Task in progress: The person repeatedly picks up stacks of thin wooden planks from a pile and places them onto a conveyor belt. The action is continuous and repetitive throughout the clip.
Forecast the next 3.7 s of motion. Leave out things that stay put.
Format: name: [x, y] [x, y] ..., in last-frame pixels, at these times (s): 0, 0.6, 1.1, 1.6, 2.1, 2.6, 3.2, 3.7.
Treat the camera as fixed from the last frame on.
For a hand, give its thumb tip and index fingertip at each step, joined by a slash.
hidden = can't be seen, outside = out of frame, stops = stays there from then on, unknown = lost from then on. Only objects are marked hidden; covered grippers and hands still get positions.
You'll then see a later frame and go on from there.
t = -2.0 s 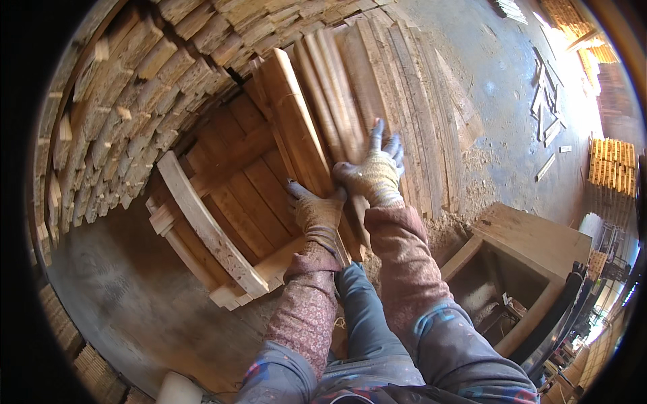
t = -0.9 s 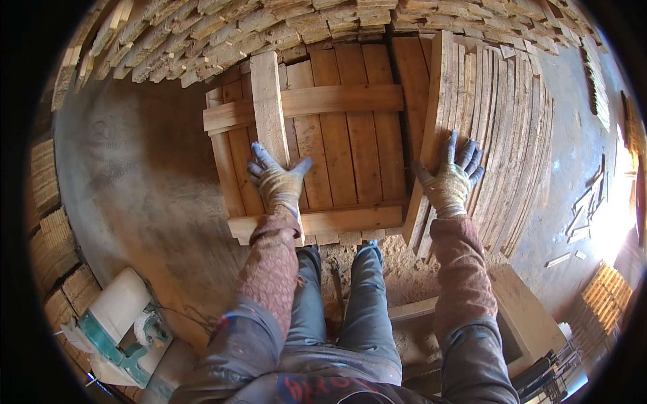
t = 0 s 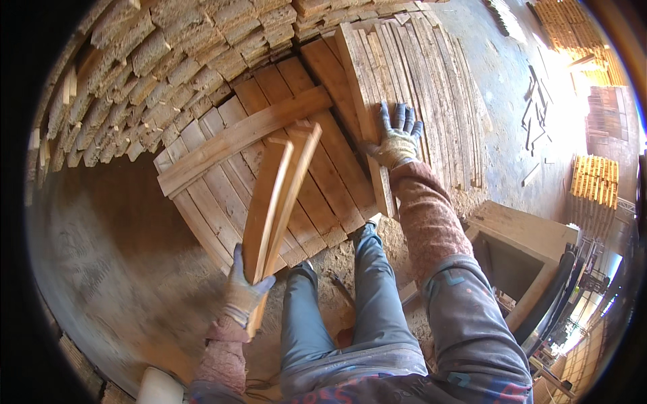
large bundle of wooden planks: [420, 106] [405, 119] [408, 111] [402, 131] [489, 89] [520, 204] [522, 211] hidden
loose wooden plank: [263, 222] [342, 123] [375, 101] [363, 107] hidden hidden hidden hidden
wooden spacer plank: [285, 207] [344, 125] [363, 109] [368, 109] hidden hidden hidden hidden
left hand: [275, 274]/[244, 238] [340, 170]/[345, 169] [332, 166]/[329, 171] [308, 196]/[315, 209] [433, 50]/[424, 52] [547, 172]/[538, 164] [554, 192]/[557, 184] [300, 99]/[290, 98]
right hand: [365, 145]/[384, 105] [474, 113]/[473, 117] [474, 126]/[464, 118] [477, 140]/[459, 129] [516, 164]/[511, 160] [492, 266]/[484, 266] [514, 258]/[499, 262] [461, 78]/[472, 68]

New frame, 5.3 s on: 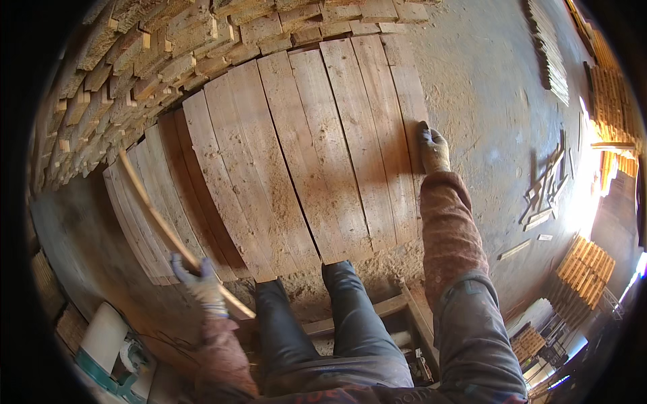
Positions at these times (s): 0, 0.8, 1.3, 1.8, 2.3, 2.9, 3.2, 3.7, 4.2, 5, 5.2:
bundle of wooden planks: hidden [208, 223] [167, 241] [102, 274] [115, 258] [157, 255] [157, 255] [157, 255] [157, 255] [138, 256] [142, 250]
wooden spacer plank: [174, 240] [208, 218] hidden hidden hidden hidden hidden hidden hidden hidden hidden
handful of wooden planks: [409, 136] [375, 149] [387, 164] [163, 232] hidden hidden hidden hidden hidden hidden hidden
handful of wooden planks: hidden hidden hidden [242, 185] [239, 172] [293, 167] [330, 180] [385, 222] [459, 271] [160, 232] [159, 229]
wooden spacer plank: hidden [327, 102] [327, 102] [327, 102] [327, 102] [327, 102] [327, 102] [296, 116] [332, 251] [140, 262] [140, 262]
wooden spacer plank: hidden hidden hidden [272, 255] [272, 255] [272, 255] [272, 255] [272, 255] [272, 255] [149, 253] [149, 253]
left hand: [200, 257]/[174, 249] [238, 247]/[235, 240] [252, 228]/[247, 205] [164, 263]/[151, 259] [162, 258]/[136, 257] [290, 196]/[280, 190] [298, 211]/[276, 195] [277, 152]/[289, 104] [315, 253]/[337, 235] [156, 282]/[157, 274] [150, 269]/[161, 263]
right hand: [423, 126]/[423, 130] [383, 158]/[372, 150] [376, 187]/[409, 148] [172, 259]/[180, 211] [232, 190]/[252, 167] [303, 179]/[323, 159] [307, 200]/[350, 182] [380, 241]/[403, 210] [457, 275]/[468, 259] [179, 243]/[193, 196] [172, 245]/[189, 209]

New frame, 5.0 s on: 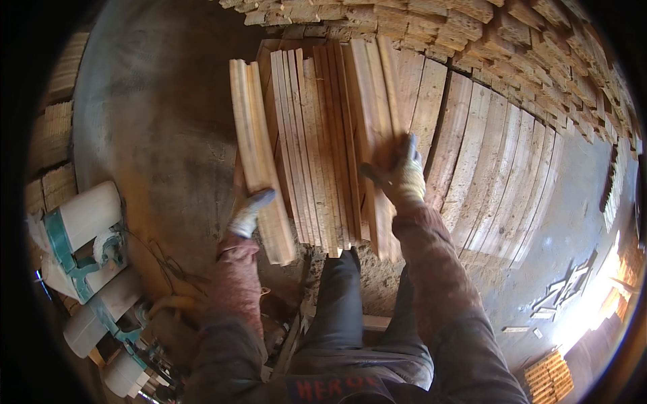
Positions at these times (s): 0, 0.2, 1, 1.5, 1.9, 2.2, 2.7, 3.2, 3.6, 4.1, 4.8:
bundle of wooden planks: [318, 151] [302, 149] [403, 294] outside outside outside outside stops
small stack of wooden planks: hidden hidden hidden hidden hidden hidden hidden [255, 122] [267, 126] [282, 388] outside
handful of wooden planks: [379, 146] [360, 142] hidden hidden hidden hidden hidden hidden hidden hidden hidden
left hand: [268, 196]/[265, 187] [259, 177]/[267, 179] [292, 251]/[289, 201] outside outside outside [257, 243]/[258, 219] [251, 124]/[254, 126] [262, 134]/[266, 132] [217, 403]/[261, 374] outside
right hand: [366, 170]/[410, 139] [353, 167]/[378, 146] [396, 325]/[433, 286] outside outside outside [295, 396]/[317, 394] [257, 296]/[276, 291] [240, 292]/[261, 286] [183, 392]/[248, 385] outside

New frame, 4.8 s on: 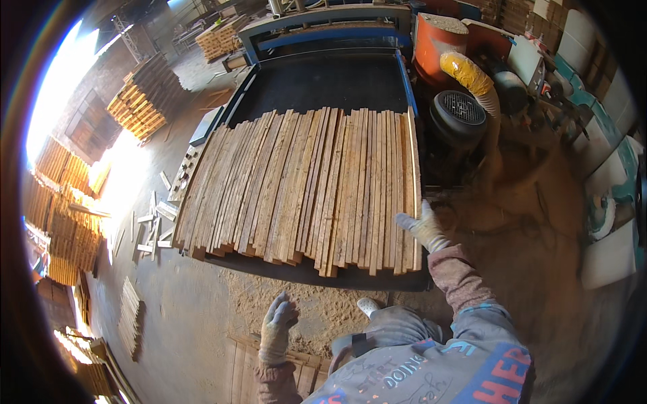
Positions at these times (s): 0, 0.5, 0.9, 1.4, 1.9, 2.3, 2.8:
small stack of wooden planks: [406, 190] [354, 182] [354, 182] hidden hidden hidden hidden
single pale wooden plank: [416, 187] [409, 150] [369, 201] [209, 139] [122, 281] [205, 364] [210, 367]
left hand: [281, 306]/[283, 297] [163, 218]/[167, 222] [202, 184]/[204, 184] [175, 297]/[180, 303] outside [323, 391]/[329, 388] outside
right hand: [402, 208]/[415, 202] [402, 209]/[424, 181] [313, 313]/[380, 280] [207, 198]/[229, 169] [145, 285]/[148, 279] [200, 350]/[199, 346] [210, 361]/[204, 356]

